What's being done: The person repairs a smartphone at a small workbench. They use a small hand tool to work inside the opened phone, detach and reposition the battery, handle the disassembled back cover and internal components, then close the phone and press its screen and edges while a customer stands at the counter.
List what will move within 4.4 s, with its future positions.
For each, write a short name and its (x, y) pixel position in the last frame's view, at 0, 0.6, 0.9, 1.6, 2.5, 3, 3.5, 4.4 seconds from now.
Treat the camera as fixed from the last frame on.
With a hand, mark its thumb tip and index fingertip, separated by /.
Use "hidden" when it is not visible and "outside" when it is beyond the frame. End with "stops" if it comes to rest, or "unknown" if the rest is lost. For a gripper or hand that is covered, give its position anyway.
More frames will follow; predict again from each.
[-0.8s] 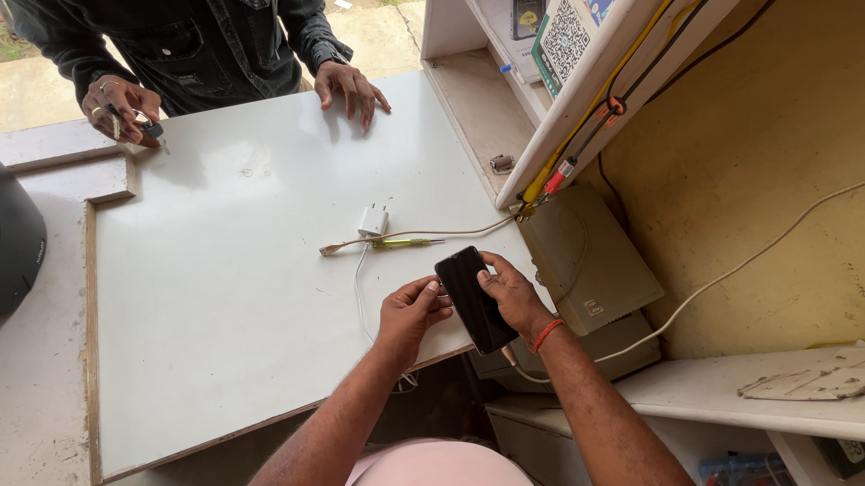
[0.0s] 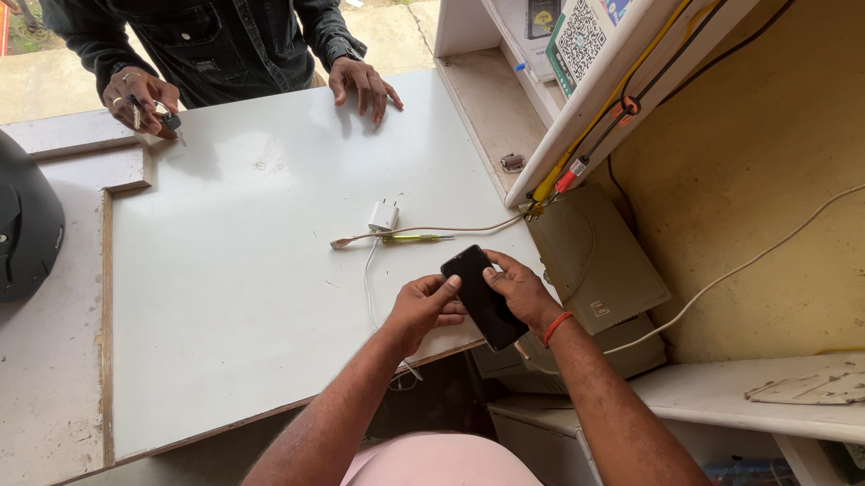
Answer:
black smartphone: (482, 298) (459, 280) (452, 284) (453, 279) stops
left hand: (455, 279)/(458, 289) (434, 271)/(432, 268) (447, 278)/(429, 264) (437, 273)/(432, 267) stops
right hand: (484, 271)/(477, 254) (494, 302)/(494, 278) (488, 308)/(464, 269) (475, 291)/(466, 261) (481, 293)/(473, 262) stops

